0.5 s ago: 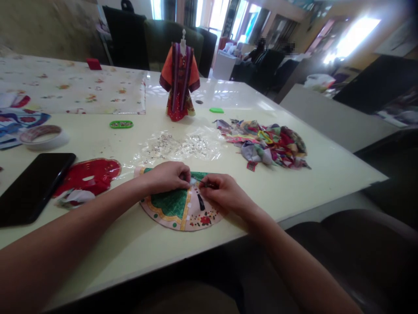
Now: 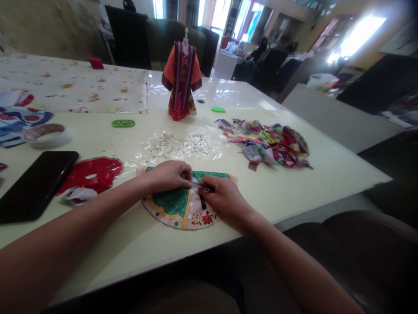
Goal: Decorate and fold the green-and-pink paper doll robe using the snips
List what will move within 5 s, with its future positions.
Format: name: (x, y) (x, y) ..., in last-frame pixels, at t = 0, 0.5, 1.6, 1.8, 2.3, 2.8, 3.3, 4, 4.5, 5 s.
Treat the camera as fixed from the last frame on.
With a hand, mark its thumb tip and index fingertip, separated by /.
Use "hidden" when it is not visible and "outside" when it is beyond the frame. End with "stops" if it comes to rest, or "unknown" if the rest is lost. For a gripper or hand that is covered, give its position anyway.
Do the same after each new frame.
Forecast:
small metal thread snips: (201, 187) (202, 185) (206, 183) (208, 182) (210, 179) (218, 171) (224, 171) (220, 174) (221, 173) (220, 168)
left hand: (191, 185)/(189, 183) (191, 185)/(188, 182) (189, 184)/(188, 183) (189, 185)/(188, 183) (189, 185)/(188, 184) (188, 176)/(190, 179) (215, 182)/(209, 185) (213, 182)/(205, 185) (212, 184)/(207, 187) (209, 170)/(206, 174)
right hand: (203, 190)/(201, 193) (205, 189)/(202, 193) (207, 188)/(204, 191) (207, 187)/(205, 190) (206, 185)/(209, 190) (210, 178)/(212, 183) (214, 176)/(214, 178) (211, 179)/(213, 182) (211, 180)/(211, 184) (226, 168)/(211, 166)

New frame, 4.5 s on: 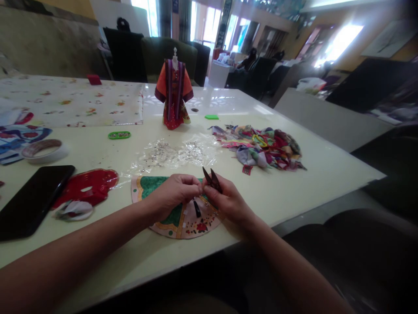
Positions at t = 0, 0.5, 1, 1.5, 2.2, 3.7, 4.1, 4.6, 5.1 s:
small metal thread snips: (212, 180) (212, 175) (204, 176) (203, 178) (202, 183) (200, 198) (200, 198) (201, 198) (205, 198)
left hand: (204, 191)/(199, 194) (201, 177)/(199, 181) (200, 174)/(198, 178) (198, 177)/(194, 181) (191, 182)/(189, 184) (182, 193)/(189, 198) (179, 197)/(185, 202) (182, 203)/(189, 209) (188, 205)/(192, 209)
right hand: (203, 187)/(204, 191) (216, 175)/(204, 173) (210, 181)/(205, 180) (209, 183)/(206, 182) (206, 187)/(205, 185) (205, 201)/(212, 205) (204, 202)/(212, 206) (204, 201)/(211, 205) (209, 203)/(216, 204)

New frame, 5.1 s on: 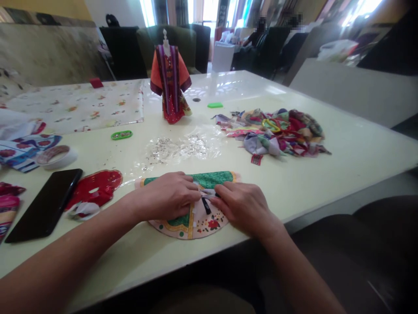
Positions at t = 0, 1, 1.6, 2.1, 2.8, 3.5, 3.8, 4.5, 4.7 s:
small metal thread snips: (209, 194) (221, 196) (209, 178) (205, 179) (206, 181) (206, 192) stops
left hand: (190, 202)/(195, 206) (185, 193)/(190, 196) (193, 178)/(191, 180) (196, 179)/(195, 181) (199, 184)/(198, 187) (194, 189)/(196, 189) (195, 189)/(197, 189) stops
right hand: (213, 198)/(221, 199) (224, 206)/(219, 194) (212, 185)/(209, 180) (212, 183)/(211, 182) (211, 185)/(210, 185) (210, 194)/(219, 199) stops

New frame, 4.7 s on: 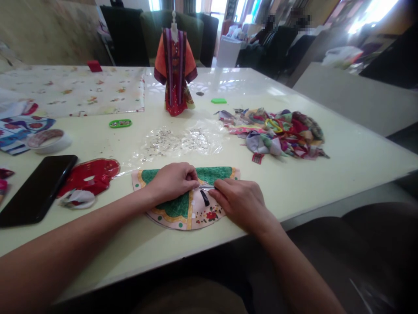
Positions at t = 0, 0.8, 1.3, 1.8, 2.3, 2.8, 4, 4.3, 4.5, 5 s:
small metal thread snips: (207, 187) (212, 183) (221, 175) (218, 145) (211, 133) (211, 130) (215, 145) stops
left hand: (198, 183)/(195, 184) (200, 175)/(194, 182) (184, 180)/(179, 181) (160, 129)/(153, 146) (158, 130)/(161, 142) (175, 136)/(174, 139) (203, 154)/(202, 160) (201, 158)/(201, 163) stops
right hand: (212, 190)/(221, 194) (217, 187)/(225, 192) (222, 178)/(228, 181) (221, 147)/(220, 149) (212, 133)/(216, 136) (208, 135)/(211, 132) (215, 145)/(219, 146) stops

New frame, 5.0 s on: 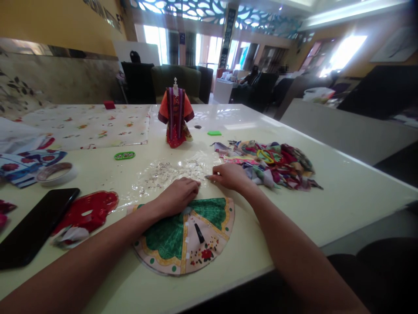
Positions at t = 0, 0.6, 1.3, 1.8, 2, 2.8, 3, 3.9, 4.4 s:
small metal thread snips: (210, 177) (204, 205) (203, 216) (203, 218) (203, 218) (205, 218) (205, 221) (213, 182) (215, 178)
left hand: (196, 193)/(197, 197) (193, 204)/(202, 187) (193, 216)/(204, 189) (193, 216)/(205, 190) (194, 216)/(204, 191) (198, 221)/(205, 193) (198, 216)/(205, 191) (198, 195)/(202, 192) (200, 197)/(200, 194)
right hand: (210, 177)/(217, 178) (205, 208)/(212, 208) (205, 218)/(215, 218) (205, 218)/(214, 219) (205, 219)/(215, 220) (207, 220)/(218, 219) (205, 224)/(216, 222) (214, 182)/(220, 184) (215, 177)/(221, 180)

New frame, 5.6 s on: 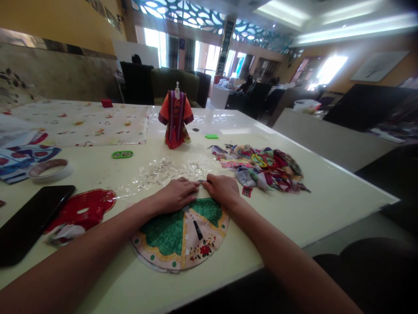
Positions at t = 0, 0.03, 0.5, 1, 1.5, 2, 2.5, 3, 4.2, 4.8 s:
left hand: (197, 197)/(200, 194) (197, 197)/(200, 194) (197, 197)/(199, 194) (197, 197)/(199, 194) (197, 198)/(199, 194) (196, 198)/(199, 193) (196, 198)/(200, 193) (197, 198)/(200, 193) (191, 182)/(194, 182) (191, 180)/(193, 180)

